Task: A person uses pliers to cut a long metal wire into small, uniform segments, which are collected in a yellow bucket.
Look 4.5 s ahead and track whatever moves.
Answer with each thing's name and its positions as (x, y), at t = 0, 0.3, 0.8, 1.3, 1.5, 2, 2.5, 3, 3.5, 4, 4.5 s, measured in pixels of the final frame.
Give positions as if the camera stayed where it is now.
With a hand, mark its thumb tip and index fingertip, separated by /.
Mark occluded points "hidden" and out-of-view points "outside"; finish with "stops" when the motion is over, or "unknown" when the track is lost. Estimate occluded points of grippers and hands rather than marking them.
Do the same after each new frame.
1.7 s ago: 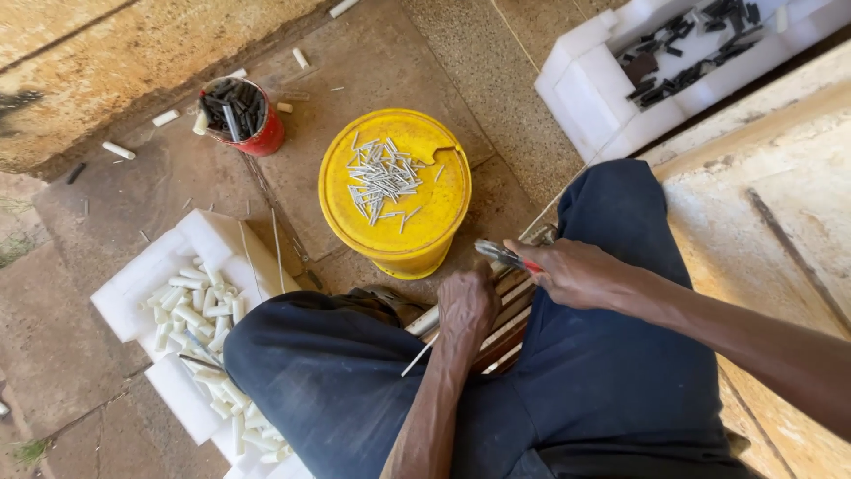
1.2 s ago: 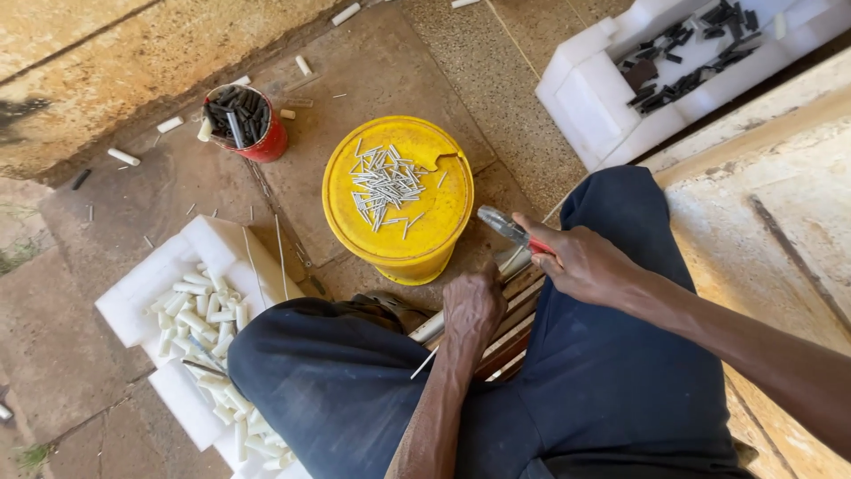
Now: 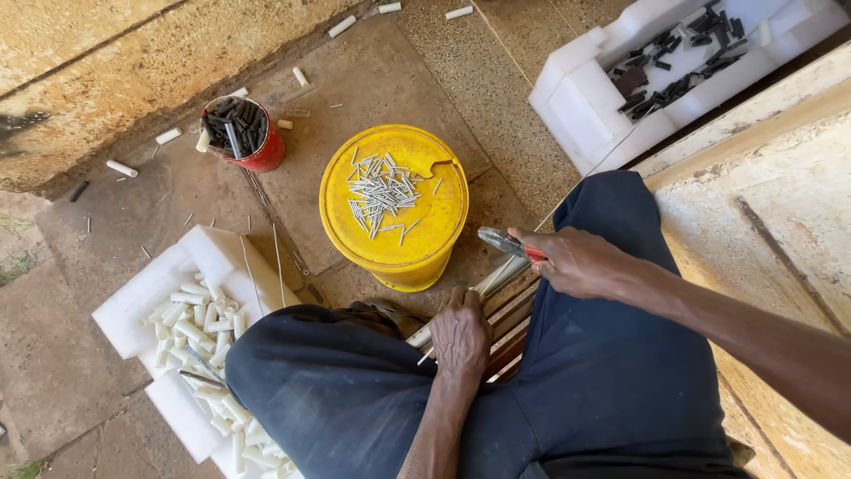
red-handled pliers: (527, 251) (527, 253) (534, 268) (531, 246) (528, 261) (527, 265) (526, 264) (525, 266) (525, 264) (524, 280) (513, 274)
long metal wire: (527, 245) (531, 240) (537, 228) (554, 219) (550, 216) (552, 207) (555, 211) (557, 209) stops
right hand: (538, 267)/(514, 234) (537, 266)/(515, 233) (544, 279)/(518, 247) (540, 259)/(521, 221) (537, 275)/(515, 242) (537, 275)/(510, 245) (539, 279)/(513, 250) (542, 278)/(514, 246) (540, 278)/(512, 242) (534, 291)/(509, 259) (526, 290)/(503, 250)

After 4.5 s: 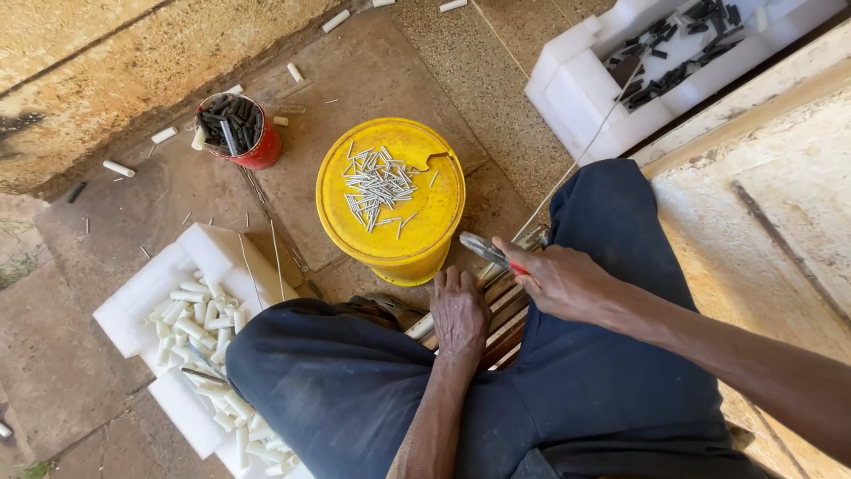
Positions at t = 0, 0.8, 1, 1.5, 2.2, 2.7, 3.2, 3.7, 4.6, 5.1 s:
red-handled pliers: (509, 263) (523, 249) (549, 234) (529, 207) (429, 382) (418, 295) (433, 276) (416, 246) (390, 246) (392, 246)
long metal wire: (553, 192) (529, 181) (520, 173) (484, 253) (408, 323) (252, 384) (289, 401) (283, 394) (257, 396) (264, 385)
left hand: (480, 283)/(471, 292) (477, 278)/(467, 289) (468, 284)/(462, 293) (419, 396)/(422, 404) (415, 218)/(422, 205) (315, 278)/(319, 267) (374, 279)/(373, 272) (370, 256)/(372, 258) (339, 262)/(344, 261) (354, 245)/(355, 249)
right hand: (522, 279)/(498, 239) (525, 279)/(516, 233) (532, 241)/(532, 231) (514, 191)/(519, 186) (409, 399)/(401, 385) (414, 321)/(420, 315) (420, 290)/(431, 305) (417, 263)/(435, 270) (394, 260)/(408, 265) (395, 264)/(404, 263)

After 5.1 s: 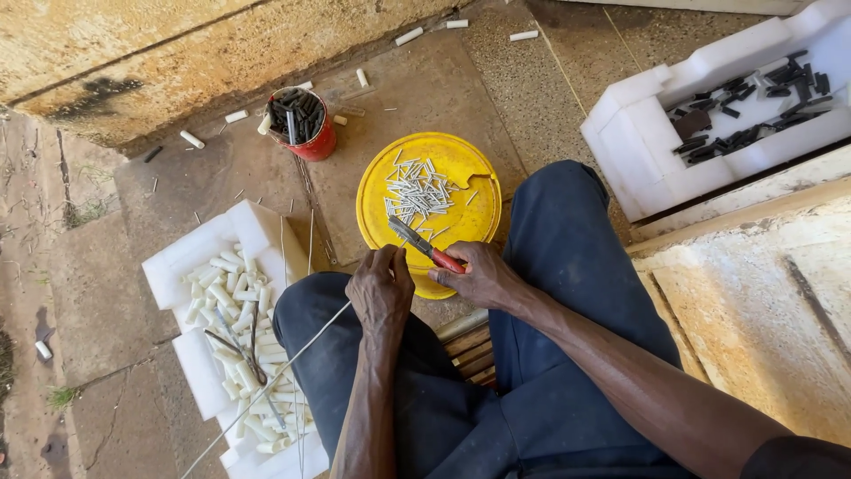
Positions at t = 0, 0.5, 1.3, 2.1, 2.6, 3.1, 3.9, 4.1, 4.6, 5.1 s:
red-handled pliers: (433, 254) (431, 252) (444, 247) (436, 252) (432, 265) (443, 233) (432, 251) (432, 251) (425, 255) (420, 253)
long metal wire: (293, 359) (295, 351) (286, 355) (290, 353) (290, 357) (287, 365) (284, 364) (280, 360) (266, 362) (266, 360)
left hand: (399, 247)/(399, 251) (400, 241)/(399, 248) (388, 238)/(391, 244) (385, 234)/(385, 240) (383, 235)/(382, 240) (371, 240)/(371, 247) (373, 246)/(375, 242) (376, 241)/(378, 239) (388, 241)/(391, 243) (388, 241)/(392, 245)
right hand: (433, 272)/(442, 273) (426, 272)/(434, 257) (443, 266)/(443, 265) (427, 262)/(438, 283) (424, 259)/(418, 271) (441, 251)/(437, 235) (425, 259)/(424, 259) (426, 258)/(427, 268) (420, 266)/(422, 273) (418, 269)/(422, 269)

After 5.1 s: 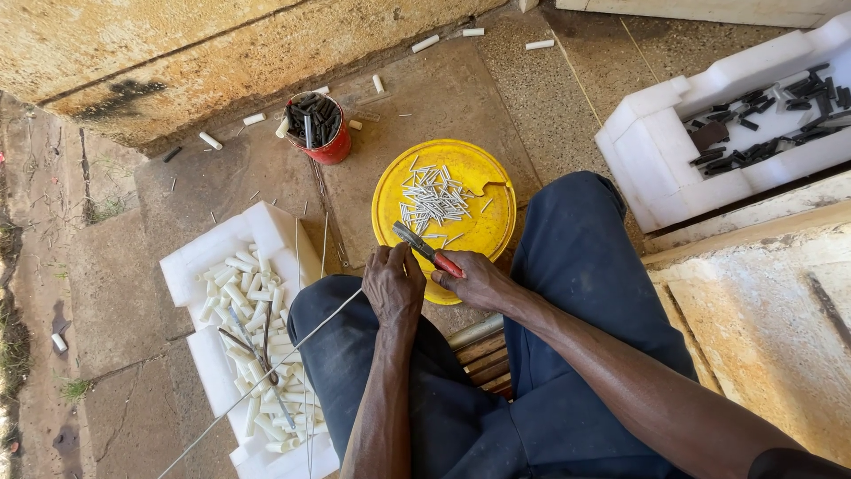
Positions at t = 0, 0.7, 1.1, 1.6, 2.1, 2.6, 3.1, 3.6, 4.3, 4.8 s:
red-handled pliers: (436, 258) (437, 258) (436, 259) (438, 261) (440, 262) (449, 257) (439, 276) (450, 256) (445, 259) (441, 260)
left hand: (405, 246)/(408, 250) (405, 247)/(409, 250) (405, 248)/(409, 251) (407, 248)/(410, 251) (402, 246)/(404, 251) (394, 244)/(398, 248) (394, 241)/(394, 244) (390, 242)/(389, 246) (383, 244)/(384, 245) (397, 247)/(400, 245)

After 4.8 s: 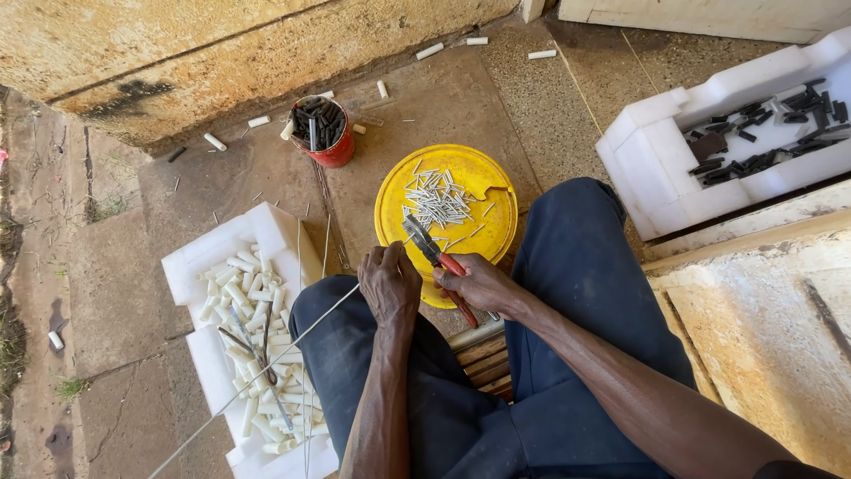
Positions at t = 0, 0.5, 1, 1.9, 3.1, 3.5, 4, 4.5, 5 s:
long metal wire: (275, 359) (269, 361) (270, 361) (280, 364) (278, 363) (283, 370) (286, 366) (284, 351) (291, 335)
left hand: (399, 249)/(402, 246) (404, 247)/(408, 248) (405, 249)/(408, 249) (395, 248)/(399, 247) (395, 250)/(396, 249) (386, 248)/(385, 250) (383, 257)/(386, 249) (409, 236)/(411, 234) (408, 224)/(409, 222)
right hand: (431, 271)/(431, 277) (428, 272)/(428, 278) (428, 274)/(435, 279) (431, 276)/(430, 283) (446, 278)/(448, 252) (447, 249)/(435, 254) (442, 247)/(424, 253) (443, 256)/(438, 265) (443, 256)/(439, 269)

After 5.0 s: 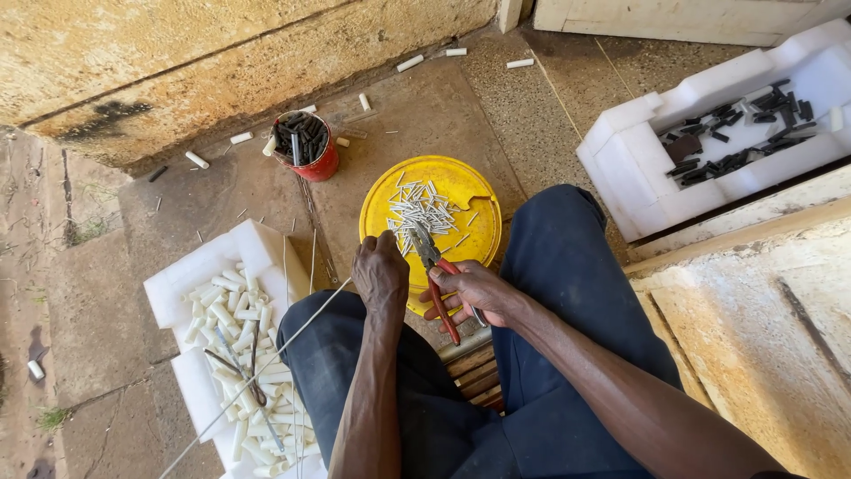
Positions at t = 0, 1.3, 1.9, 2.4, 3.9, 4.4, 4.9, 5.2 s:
red-handled pliers: (439, 273) (428, 276) (429, 277) (425, 275) (436, 270) (433, 268) (430, 280) (426, 287)
long metal wire: (275, 357) (253, 395) (257, 391) (255, 392) (251, 388) (269, 395) (267, 393) (256, 393)
left hand: (391, 238)/(392, 236) (384, 269)/(387, 269) (394, 262)/(394, 269) (393, 260)/(396, 263) (382, 259)/(387, 260) (372, 261)/(373, 262) (375, 260)/(378, 259) (383, 259)/(386, 260)
right hand: (426, 269)/(423, 281) (424, 289)/(425, 291) (422, 287)/(426, 291) (424, 290)/(432, 299) (440, 296)/(434, 269) (424, 268)/(420, 275) (419, 286)/(419, 295) (418, 296)/(421, 300)

